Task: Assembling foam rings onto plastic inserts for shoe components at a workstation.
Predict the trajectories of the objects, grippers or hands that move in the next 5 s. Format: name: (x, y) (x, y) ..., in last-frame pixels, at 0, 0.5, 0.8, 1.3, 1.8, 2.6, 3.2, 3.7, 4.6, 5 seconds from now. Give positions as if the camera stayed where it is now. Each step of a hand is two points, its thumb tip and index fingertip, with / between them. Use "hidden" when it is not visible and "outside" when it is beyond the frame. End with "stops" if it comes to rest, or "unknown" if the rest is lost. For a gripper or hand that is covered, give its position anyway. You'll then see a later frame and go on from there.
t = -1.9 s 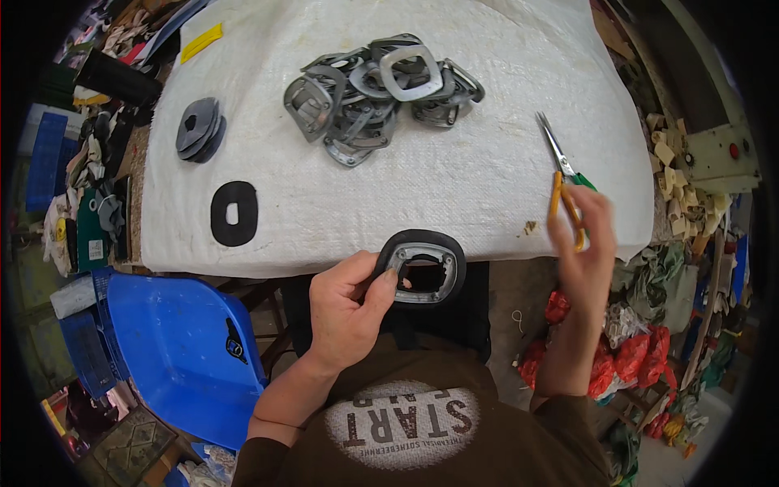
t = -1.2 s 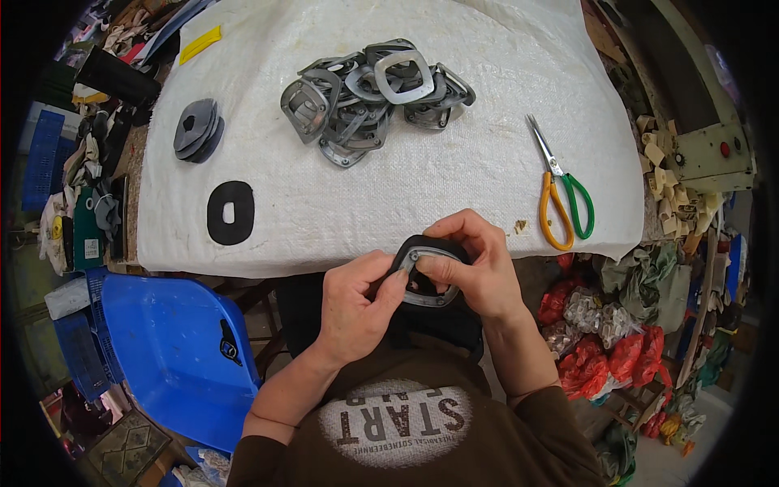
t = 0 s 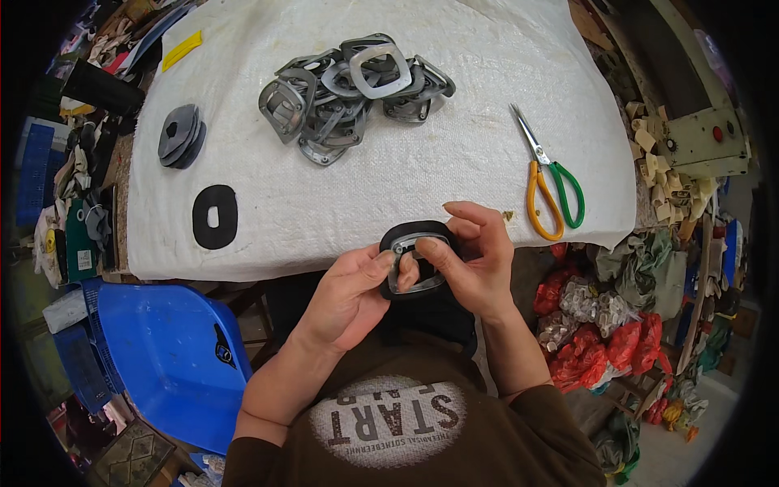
black foam ring with grey square insert: (419, 259) (412, 264) (404, 269) (410, 262) (409, 268) (411, 259) (399, 248) (400, 257) (394, 255) (388, 249)
left hand: (385, 252)/(411, 260) (387, 256)/(398, 283) (369, 252)/(368, 285) (360, 261)/(398, 250) (385, 266)/(392, 278) (379, 259)/(397, 264) (366, 246)/(384, 258) (370, 253)/(386, 260) (366, 252)/(379, 260) (361, 249)/(376, 259)
right hand: (423, 247)/(447, 206) (416, 251)/(440, 197) (409, 256)/(442, 199) (417, 243)/(443, 185) (410, 251)/(439, 197) (448, 267)/(441, 212) (511, 249)/(477, 194) (402, 309)/(389, 280) (423, 304)/(410, 277) (429, 307)/(413, 284)

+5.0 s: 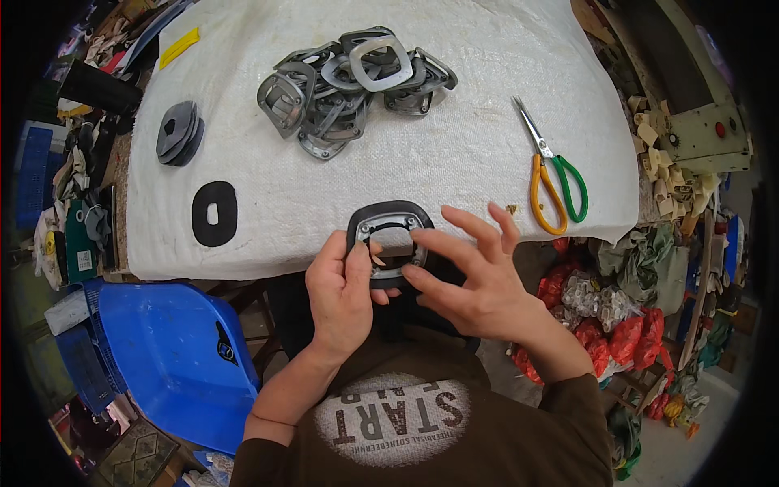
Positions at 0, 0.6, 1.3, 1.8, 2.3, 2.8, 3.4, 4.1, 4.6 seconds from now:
black foam ring with grey square insert: (391, 243) (400, 249) (398, 250) (401, 250) (402, 250) (403, 249) (408, 253) (418, 248) (400, 249)
left hand: (364, 244)/(379, 254) (371, 253)/(381, 258) (373, 258)/(376, 262) (382, 267)/(385, 258) (372, 254)/(385, 261) (374, 250)/(382, 260) (384, 248)/(392, 257) (405, 279)/(415, 261) (383, 257)/(376, 244)
right hand: (433, 303)/(417, 279) (418, 273)/(432, 218) (421, 263)/(429, 216) (429, 261)/(439, 213) (429, 255)/(439, 218) (429, 246)/(446, 212) (428, 242)/(442, 210) (458, 227)/(448, 210) (432, 250)/(431, 252)

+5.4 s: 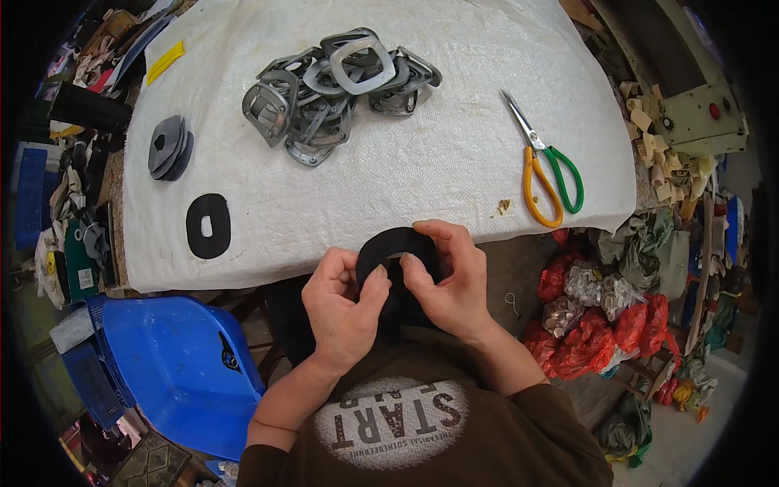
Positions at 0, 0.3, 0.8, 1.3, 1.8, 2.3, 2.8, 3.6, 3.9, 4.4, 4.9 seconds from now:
black foam ring with grey square insert: (397, 264) (395, 264) (397, 263) (380, 262) (389, 248) (383, 256) (386, 264) (387, 266) (385, 262) (372, 253) (402, 268)
left hand: (382, 267)/(371, 268) (378, 266)/(368, 268) (382, 268)/(372, 270) (362, 280)/(368, 280) (361, 287)/(370, 275) (385, 268)/(386, 259) (385, 273)/(385, 263) (387, 272)/(375, 252) (381, 264)/(372, 240) (366, 257)/(363, 231) (363, 274)/(372, 241)
right hand: (411, 257)/(420, 223) (410, 264)/(420, 213) (410, 257)/(421, 211) (430, 260)/(440, 215) (427, 265)/(430, 210) (422, 267)/(420, 223) (413, 266)/(415, 232) (417, 274)/(417, 226) (417, 273)/(423, 214) (428, 267)/(434, 211) (426, 262)/(425, 252)

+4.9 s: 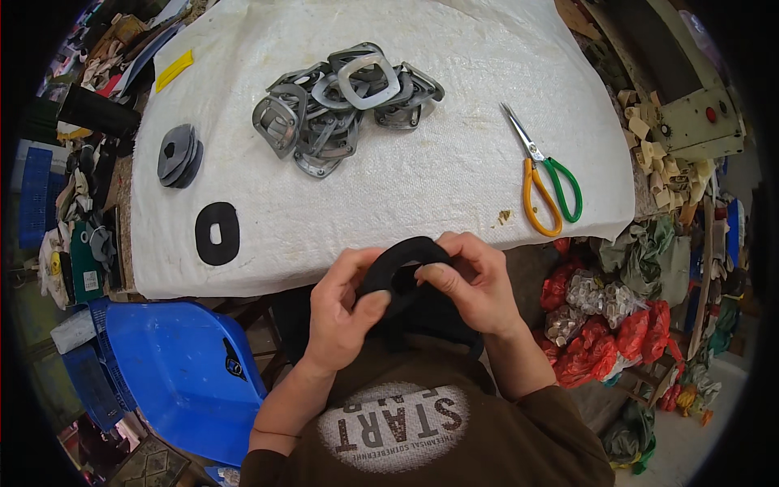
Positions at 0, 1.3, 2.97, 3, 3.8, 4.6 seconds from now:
black foam ring with grey square insert: (405, 275) (379, 273) (399, 296) (401, 298) (392, 291) (390, 289)
left hand: (368, 281)/(377, 250) (365, 269)/(369, 262) (392, 283)/(398, 278) (392, 283)/(398, 278) (389, 285)/(390, 271) (390, 282)/(390, 266)
right hand: (428, 270)/(428, 260) (418, 277)/(423, 276) (434, 294)/(423, 293) (437, 295)/(424, 293) (437, 280)/(429, 282) (431, 279)/(428, 282)

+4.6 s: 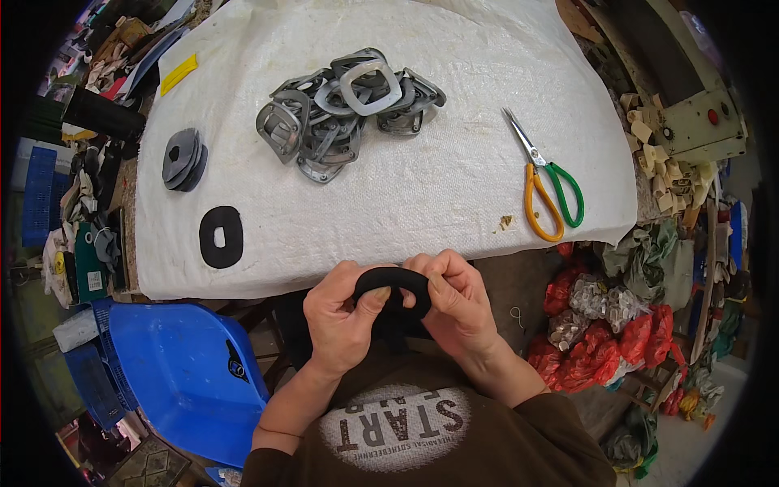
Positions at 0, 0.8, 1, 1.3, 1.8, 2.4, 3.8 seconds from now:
black foam ring with grey square insert: (392, 293) (390, 291) (396, 293) (397, 303) (398, 294) (399, 292) (395, 270)
left hand: (392, 286)/(392, 271) (394, 291)/(392, 269) (396, 292)/(394, 272) (397, 297)/(401, 276) (391, 296)/(398, 270) (397, 295)/(401, 271) (382, 273)/(388, 267)
right hand: (433, 284)/(430, 286) (434, 289)/(428, 292) (432, 283)/(430, 291) (434, 289)/(426, 294) (430, 285)/(423, 292) (437, 266)/(420, 259) (435, 267)/(424, 281)

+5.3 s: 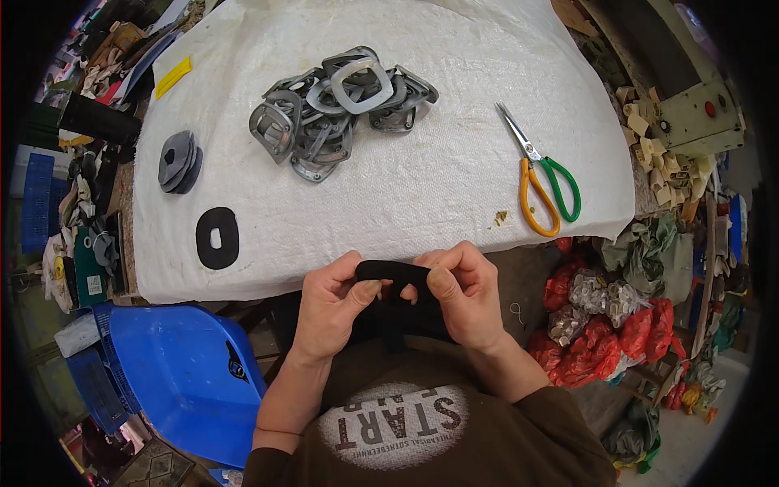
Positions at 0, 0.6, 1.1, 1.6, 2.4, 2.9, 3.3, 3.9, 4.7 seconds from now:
black foam ring with grey square insert: (396, 280) (394, 293) (393, 295) (387, 295) (390, 299) (401, 314) (394, 287) (392, 273) (399, 290)
left hand: (380, 284)/(387, 283) (389, 295)/(391, 289) (387, 291)/(385, 287) (389, 296)/(389, 284) (391, 300)/(393, 286) (398, 307)/(403, 292) (390, 287)/(392, 261) (383, 272)/(387, 268) (384, 282)/(388, 282)
right hand: (432, 276)/(426, 279) (438, 275)/(426, 286) (430, 282)/(430, 289) (435, 282)/(424, 291) (425, 291)/(418, 294) (423, 290)/(420, 300) (408, 294)/(417, 285) (432, 258)/(426, 257) (441, 275)/(425, 281)

